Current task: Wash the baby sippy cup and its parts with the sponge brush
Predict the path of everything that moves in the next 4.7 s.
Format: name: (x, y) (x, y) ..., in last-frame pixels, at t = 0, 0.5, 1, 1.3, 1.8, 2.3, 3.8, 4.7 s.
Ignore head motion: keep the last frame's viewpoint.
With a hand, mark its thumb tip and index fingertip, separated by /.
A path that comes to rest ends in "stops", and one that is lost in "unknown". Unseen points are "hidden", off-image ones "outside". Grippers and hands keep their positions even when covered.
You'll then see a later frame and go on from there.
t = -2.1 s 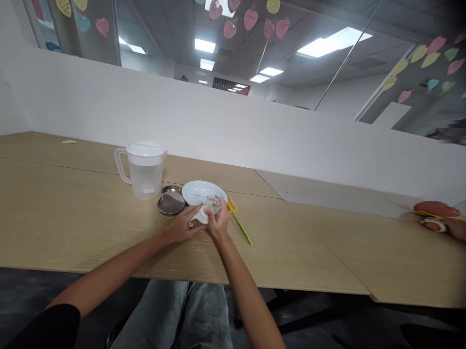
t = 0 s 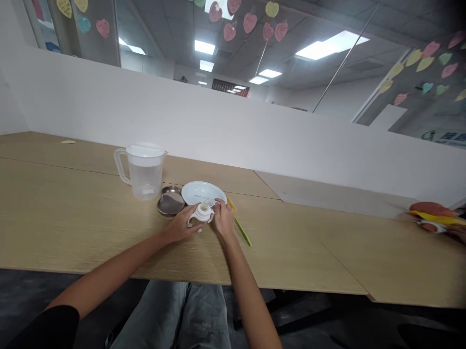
silicone nipple with white collar: (205, 208) (203, 208) (203, 208) (204, 208) (204, 206) (207, 204) (238, 196) hidden
right hand: (217, 202)/(213, 200) (201, 210)/(203, 204) (201, 213)/(203, 201) (226, 198)/(223, 193) (214, 206)/(215, 193) (207, 209)/(207, 198) (237, 202)/(234, 191) unknown

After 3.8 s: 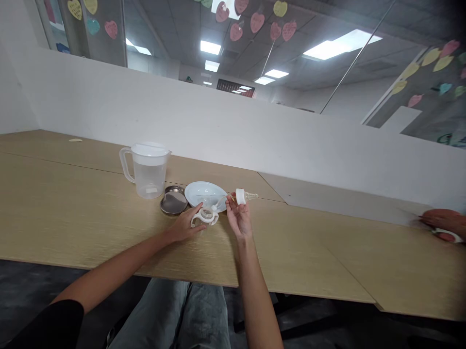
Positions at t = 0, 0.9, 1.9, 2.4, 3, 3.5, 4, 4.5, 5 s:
silicone nipple with white collar: (242, 197) hidden (228, 200) (230, 201) (228, 202) (227, 203) (228, 202) (230, 202) (222, 204)

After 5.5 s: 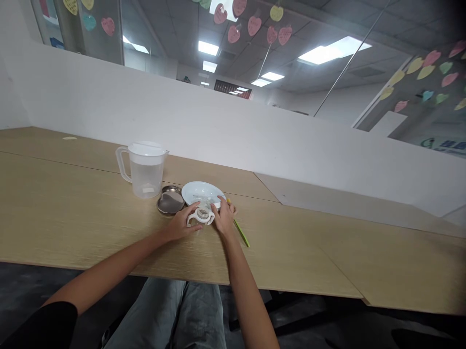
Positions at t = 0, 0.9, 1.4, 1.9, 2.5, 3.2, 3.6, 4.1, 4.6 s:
clear plastic pitcher with white lid: (147, 170) (147, 170) (147, 170) (157, 166) (168, 163) (181, 169) (180, 171) (179, 171) (185, 172)
left hand: (202, 227)/(200, 202) (200, 226)/(198, 200) (123, 174)/(112, 171) unknown
right hand: (212, 204)/(216, 199) (214, 204)/(215, 205) (236, 205)/(232, 204) (240, 209)/(235, 207) (232, 211)/(230, 208) stops

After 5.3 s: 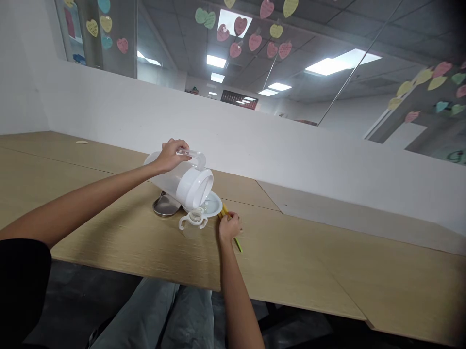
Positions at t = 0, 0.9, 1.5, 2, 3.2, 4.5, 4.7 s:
clear plastic pitcher with white lid: (183, 181) (162, 177) (150, 175) (145, 176) stops
yellow sponge brush with green handle: (229, 221) (229, 221) (229, 221) (227, 221) (228, 201) stops
right hand: (228, 217)/(228, 213) (229, 217)/(230, 212) (229, 217)/(230, 212) (225, 224)/(230, 218) (227, 208)/(228, 205) stops

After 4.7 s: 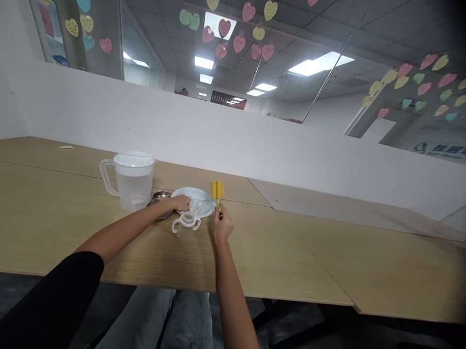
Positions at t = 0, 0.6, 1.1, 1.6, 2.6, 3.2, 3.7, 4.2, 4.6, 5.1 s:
silicone nipple with white collar: (195, 207) (190, 204) (196, 188) (198, 176) (199, 183) (201, 177) (188, 176) (168, 193) (167, 197) hidden
left hand: (187, 211)/(187, 210) (194, 202)/(192, 205) (198, 189)/(202, 188) (198, 176)/(197, 173) (200, 183)/(198, 182) (202, 181)/(200, 178) (188, 179)/(188, 177) (165, 195)/(167, 194) (167, 199)/(167, 199) (190, 200)/(190, 194)
right hand: (219, 208)/(219, 204) (218, 207)/(219, 204) (211, 210)/(212, 205) (211, 210)/(211, 205) (212, 209)/(213, 203) (209, 210)/(208, 204) (213, 209)/(214, 203) (213, 209)/(213, 203) (212, 209)/(213, 204) (215, 212)/(217, 206)

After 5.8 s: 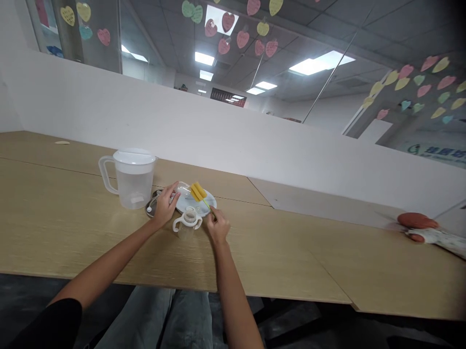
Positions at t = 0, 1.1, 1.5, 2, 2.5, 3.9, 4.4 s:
clear dome cap: (181, 190) (181, 197) (180, 199) (177, 198) (171, 186) (166, 200) hidden
left hand: (178, 192)/(179, 182) (186, 203)/(186, 195) (184, 200)/(182, 193) (181, 196)/(181, 195) (171, 191)/(172, 184) (166, 204)/(169, 202) (173, 195)/(178, 194)

